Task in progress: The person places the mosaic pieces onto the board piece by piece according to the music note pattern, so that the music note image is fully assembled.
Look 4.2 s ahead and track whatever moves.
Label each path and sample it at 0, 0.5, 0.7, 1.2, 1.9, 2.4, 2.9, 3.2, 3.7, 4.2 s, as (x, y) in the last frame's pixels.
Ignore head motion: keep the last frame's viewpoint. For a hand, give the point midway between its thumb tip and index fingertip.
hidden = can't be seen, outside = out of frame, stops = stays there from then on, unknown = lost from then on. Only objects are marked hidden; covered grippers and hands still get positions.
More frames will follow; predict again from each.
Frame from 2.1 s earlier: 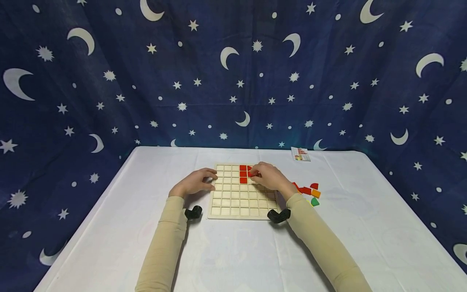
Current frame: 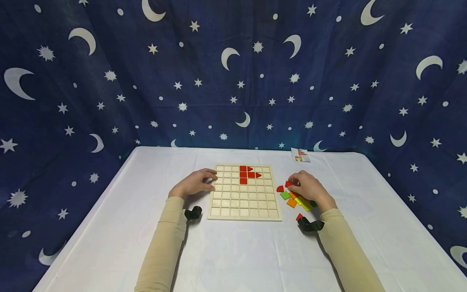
red square tile: (288, 184) (286, 180) (277, 179) (255, 180) (251, 182) (251, 181) stops
right hand: (291, 186) (287, 182) (278, 181) (256, 181) (254, 181) (253, 180) (286, 167) (302, 174) (306, 191) (306, 194)

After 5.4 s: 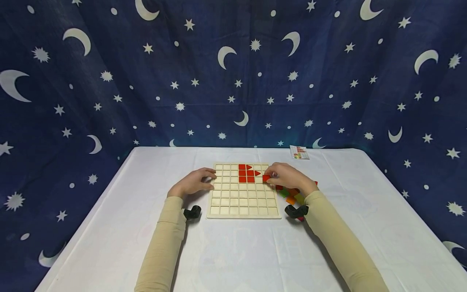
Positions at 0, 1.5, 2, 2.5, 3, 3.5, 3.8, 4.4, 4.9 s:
red triangle tile: (298, 190) (298, 190) (298, 190) (298, 190) (297, 188) (296, 181) (298, 181) (281, 179) (268, 180)
right hand: (267, 181) (281, 175) (313, 180) (315, 187) (301, 191) (297, 186) (297, 186) (281, 182) (269, 182)

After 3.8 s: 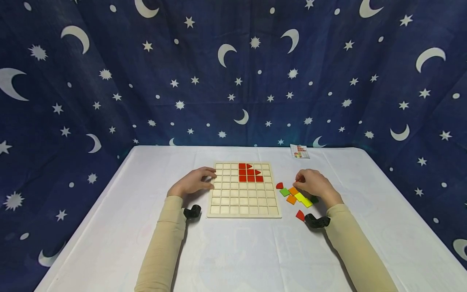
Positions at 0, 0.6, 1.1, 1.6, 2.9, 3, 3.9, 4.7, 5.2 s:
red triangle tile: (298, 180) (282, 178) (268, 179) stops
right hand: (298, 185) (282, 181) (270, 181) (268, 180) (309, 180) (311, 181) (302, 199) (293, 193) (293, 191)

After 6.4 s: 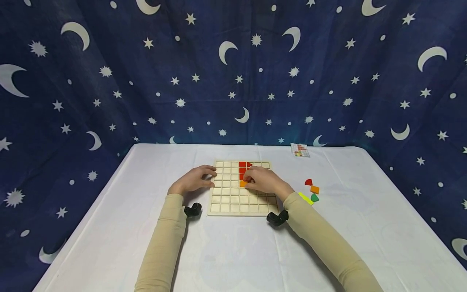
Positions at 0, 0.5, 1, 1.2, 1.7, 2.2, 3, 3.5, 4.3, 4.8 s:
light green square tile: (285, 191) (285, 191) (285, 191) (285, 191) (285, 191) (285, 191) (285, 191) (287, 188) (257, 186) (244, 191)
right hand: (246, 185) (251, 182) (297, 187) (306, 195) (297, 194) (288, 193) (286, 194) (289, 189) (257, 188) (246, 192)

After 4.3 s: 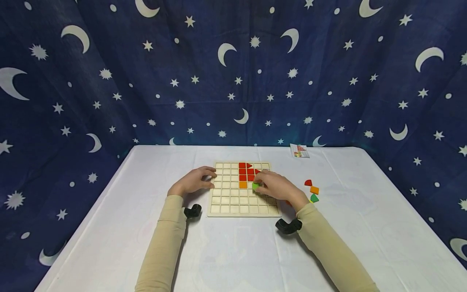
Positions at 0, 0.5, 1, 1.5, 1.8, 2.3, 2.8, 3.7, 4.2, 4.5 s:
light green square tile: (256, 187) (244, 191) stops
orange square tile: (314, 191) (314, 191) (314, 191) (314, 191) (314, 191) (314, 191) (314, 190) (309, 183) (271, 184) (254, 194)
right hand: (256, 189) (246, 193) (244, 194) (247, 192) (268, 183) (307, 184) (318, 194) (309, 187) (271, 186) (254, 196)

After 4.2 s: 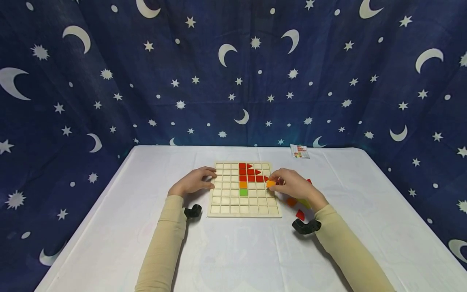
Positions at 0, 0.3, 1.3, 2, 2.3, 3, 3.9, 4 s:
orange square tile: (271, 184) (255, 194) (244, 201) stops
red quarter-circle tile: (309, 182) (309, 182) (309, 182) (309, 182) (309, 182) (303, 183) (300, 186) (299, 185)
right hand: (271, 186) (254, 197) (248, 201) (291, 190) (300, 186) (309, 187) (302, 189) (301, 189)

